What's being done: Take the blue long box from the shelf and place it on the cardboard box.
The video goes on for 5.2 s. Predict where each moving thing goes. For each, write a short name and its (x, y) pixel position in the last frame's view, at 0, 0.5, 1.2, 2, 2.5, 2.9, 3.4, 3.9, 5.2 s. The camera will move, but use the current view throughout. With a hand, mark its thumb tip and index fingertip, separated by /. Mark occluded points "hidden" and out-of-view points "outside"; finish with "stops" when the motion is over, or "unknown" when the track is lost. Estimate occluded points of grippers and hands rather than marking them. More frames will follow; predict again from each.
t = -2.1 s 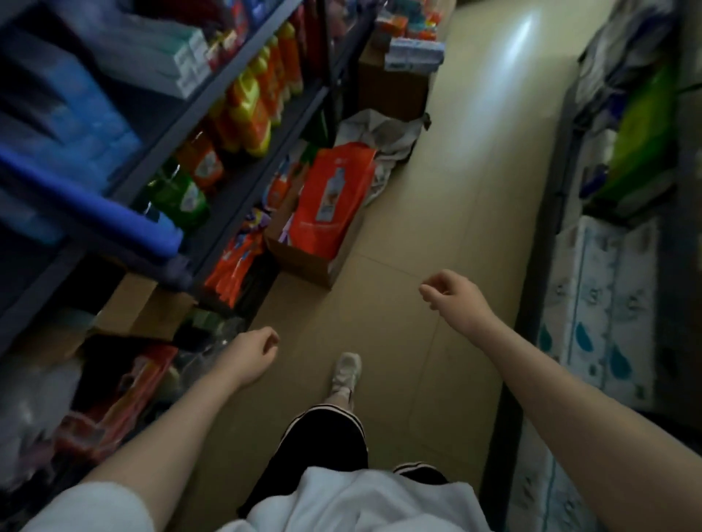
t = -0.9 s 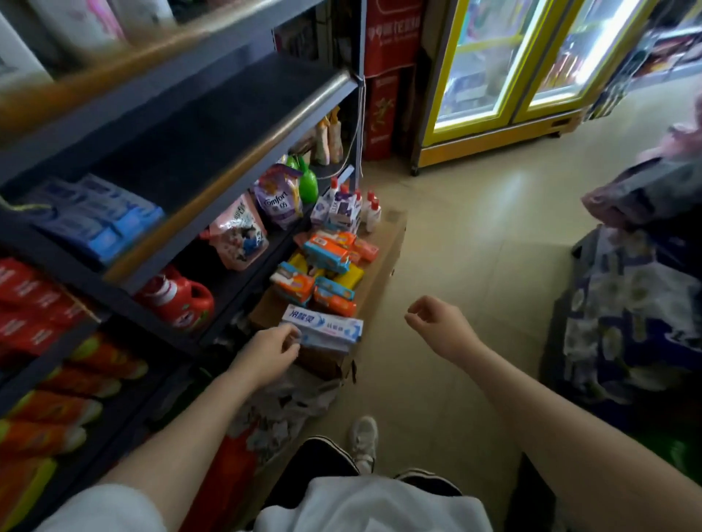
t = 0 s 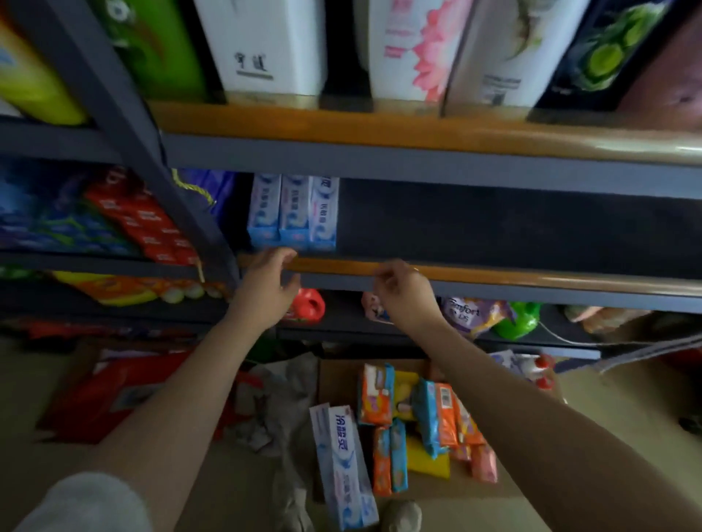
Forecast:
blue and white toothpaste box: (264, 208) (272, 203) (293, 212) (362, 347) (398, 380) (388, 370) (385, 401) (323, 430) (345, 465)
blue and white toothpaste box: (294, 208) (302, 205) (354, 227) (425, 383) (471, 402) (477, 419) (468, 441) (411, 451) (375, 464)
left hand: (295, 278)/(293, 255) (285, 225)/(271, 201) (295, 238)/(261, 212) (356, 379)/(359, 336) (397, 378)/(429, 391) (428, 409)/(402, 386) (405, 392)/(416, 409) (335, 439)/(331, 428) (296, 351)/(300, 340)
right hand: (377, 281)/(375, 276) (287, 225)/(297, 191) (344, 229)/(369, 220) (420, 385)/(428, 348) (467, 397)/(454, 408) (471, 430)/(475, 428) (475, 427)/(471, 445) (408, 455)/(419, 446) (349, 318)/(347, 311)

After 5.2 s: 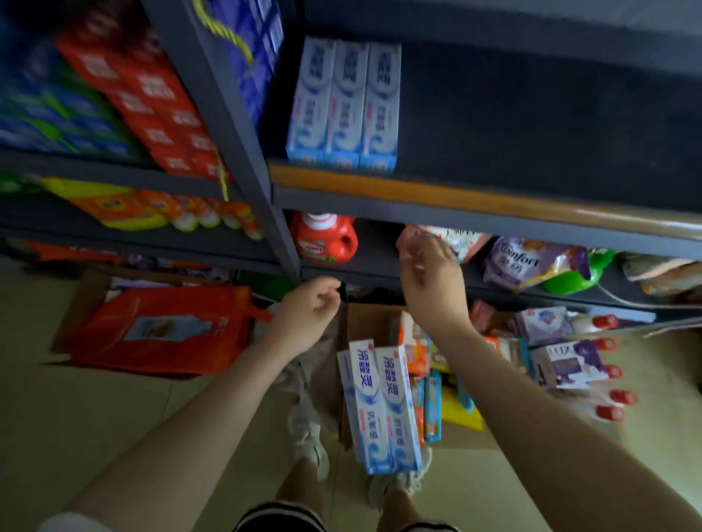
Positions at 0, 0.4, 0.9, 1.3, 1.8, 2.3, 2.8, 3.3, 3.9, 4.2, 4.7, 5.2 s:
blue and white toothpaste box: (310, 101) (310, 101) (316, 107) (318, 113) (358, 206) (414, 374) (486, 453) (484, 502) (413, 430) (370, 387) (385, 361) (368, 361)
blue and white toothpaste box: (382, 106) (382, 106) (410, 108) (411, 114) (447, 212) (469, 371) (555, 496) outside (493, 491) (459, 432) (444, 358) (443, 392)
left hand: (338, 293)/(340, 281) (331, 152)/(335, 118) (337, 119)/(307, 105) (341, 138)/(308, 108) (348, 221)/(343, 213) (432, 364)/(435, 373) (454, 480)/(444, 418) (474, 461)/(483, 467) (415, 418)/(412, 416) (377, 396)/(356, 378) (402, 369)/(371, 354) (379, 377)/(367, 359)
right hand: (409, 257)/(404, 250) (367, 151)/(373, 123) (404, 133)/(442, 108) (408, 146)/(443, 123) (433, 208)/(443, 224) (445, 415)/(476, 383) (538, 520)/(595, 505) (550, 521)/(534, 503) (481, 465)/(484, 470) (450, 422)/(473, 424) (434, 358)/(464, 352) (412, 297)/(410, 281)

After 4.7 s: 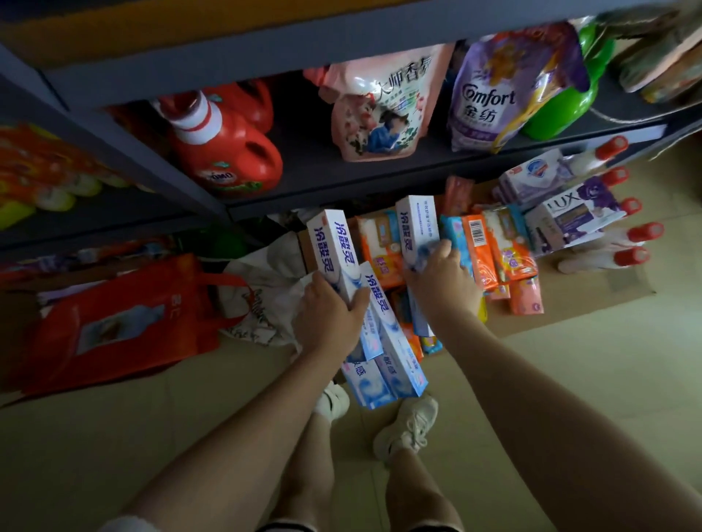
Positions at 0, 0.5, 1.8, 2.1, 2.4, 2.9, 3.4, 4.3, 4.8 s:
blue and white toothpaste box: (343, 285) (324, 294) (328, 304) stops
blue and white toothpaste box: (421, 258) (428, 297) stops
blue and white toothpaste box: outside outside outside (383, 202) (426, 253) (475, 326) (479, 312) (381, 280) (290, 201)
left hand: (372, 288)/(333, 282) (344, 306)/(326, 290) (110, 10)/(151, 15) (391, 236)/(373, 151) (421, 241)/(409, 187) (415, 232)/(428, 227) (451, 285)/(496, 296) (329, 377)/(282, 301) (271, 276)/(224, 245)
right hand: (409, 262)/(444, 242) (339, 186)/(333, 165) (265, 52)/(285, 5) (421, 314)/(440, 245) (439, 372)/(461, 276) (521, 354)/(472, 380) (527, 349)/(534, 354) (466, 213)/(453, 234) (434, 318)/(445, 317)

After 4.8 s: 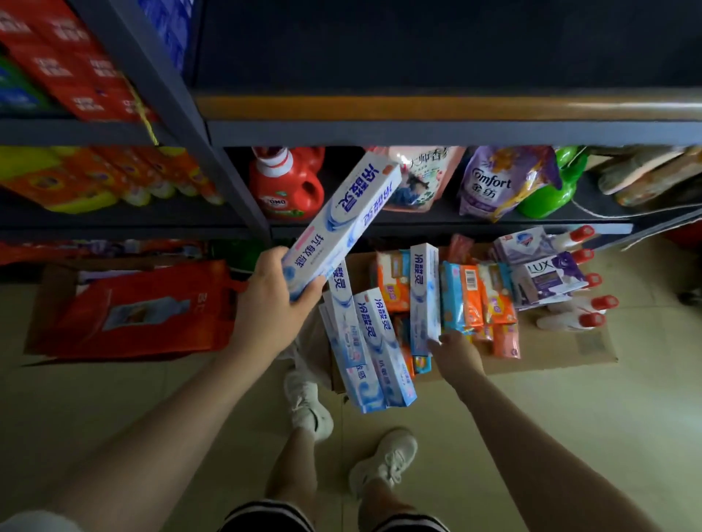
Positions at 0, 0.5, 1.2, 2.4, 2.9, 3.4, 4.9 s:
blue and white toothpaste box: (424, 298) (439, 281) (385, 60) (360, 27) (318, 32) (293, 35) (251, 42)
blue and white toothpaste box: (340, 225) (333, 202) (296, 54) (287, 21) (275, 33) (252, 30) (207, 44)
left hand: (318, 274)/(288, 247) (314, 263)/(279, 233) (293, 68)/(251, 31) (281, 59)/(245, 24) (270, 72)/(266, 76) (239, 79)/(247, 54) (370, 340)/(350, 329)
right hand: (428, 340)/(437, 342) (441, 320)/(453, 325) (381, 121)/(421, 109) (369, 29)/(378, 64) (326, 43)/(325, 51) (284, 61)/(302, 73) (389, 347)/(401, 338)

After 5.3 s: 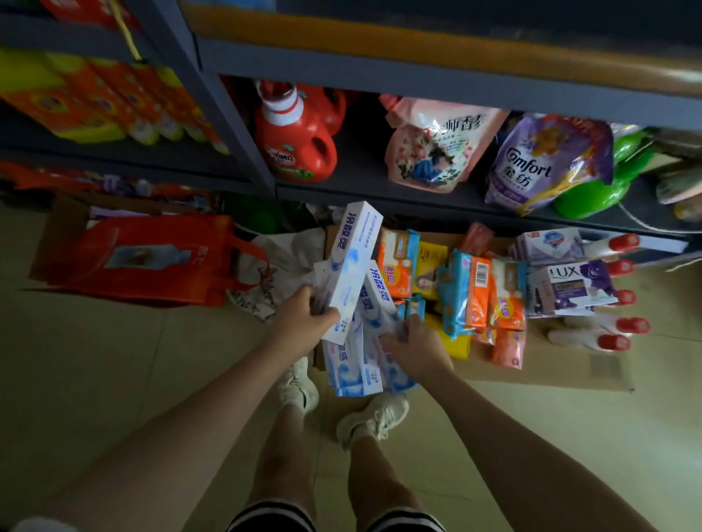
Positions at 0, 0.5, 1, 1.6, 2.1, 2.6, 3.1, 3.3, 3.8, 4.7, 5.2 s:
blue and white toothpaste box: (344, 356) (344, 356) (344, 356) (344, 356) (344, 356) (344, 356) (344, 356) (344, 356) (344, 356) (276, 307) (227, 256)
blue and white toothpaste box: (385, 324) (431, 167) outside outside outside outside outside outside outside stops
blue and white toothpaste box: (349, 271) (329, 86) outside outside outside outside outside stops
blue and white toothpaste box: (371, 367) (371, 367) (371, 367) (371, 367) (371, 367) (371, 367) (371, 367) (371, 367) (371, 367) (340, 336) (314, 313)
left hand: (335, 307)/(324, 303) (301, 155)/(277, 130) (262, 46)/outside (293, 37)/outside outside outside (312, 32)/outside (307, 33)/outside (317, 248)/(315, 221) (281, 334)/(261, 306) (194, 300)/(194, 251)
right hand: (383, 334)/(402, 334) (433, 201)/(436, 205) outside outside outside outside outside outside (390, 220)/(386, 218) (341, 333)/(363, 324) (335, 317)/(360, 312)

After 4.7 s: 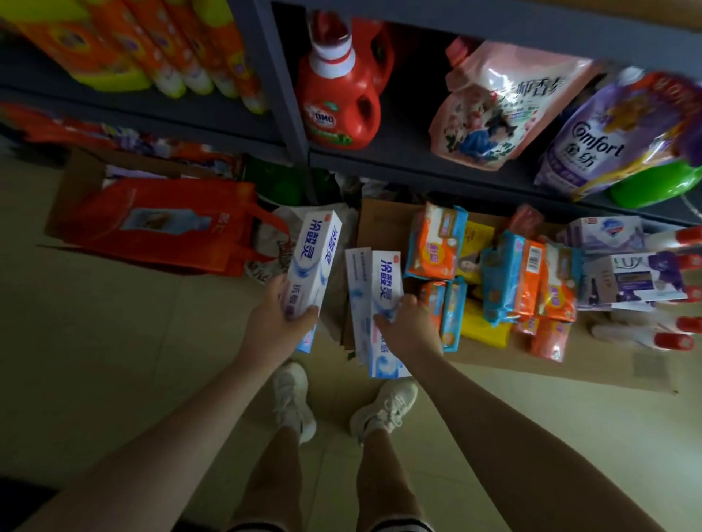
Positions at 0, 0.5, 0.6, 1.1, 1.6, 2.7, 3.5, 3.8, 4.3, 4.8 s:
blue and white toothpaste box: (310, 279) (288, 219) (282, 176) outside outside outside hidden hidden hidden hidden
blue and white toothpaste box: (387, 313) (402, 294) (407, 254) outside outside outside hidden hidden hidden hidden
blue and white toothpaste box: hidden (394, 315) (394, 315) (394, 315) (394, 315) (394, 315) (394, 315) (394, 315) (393, 316) (455, 320)
left hand: (318, 307)/(296, 276) (244, 260)/(243, 205) (226, 218)/(225, 147) outside (292, 36)/outside outside (367, 322)/(352, 307) (391, 332)/(356, 310) (374, 338)/(343, 311) (358, 311)/(363, 306)
right hand: (378, 311)/(399, 303) (378, 293)/(405, 289) (381, 261)/(411, 253) outside outside outside (418, 330)/(419, 332) (420, 365)/(431, 361) (386, 363)/(401, 354) (492, 375)/(434, 348)

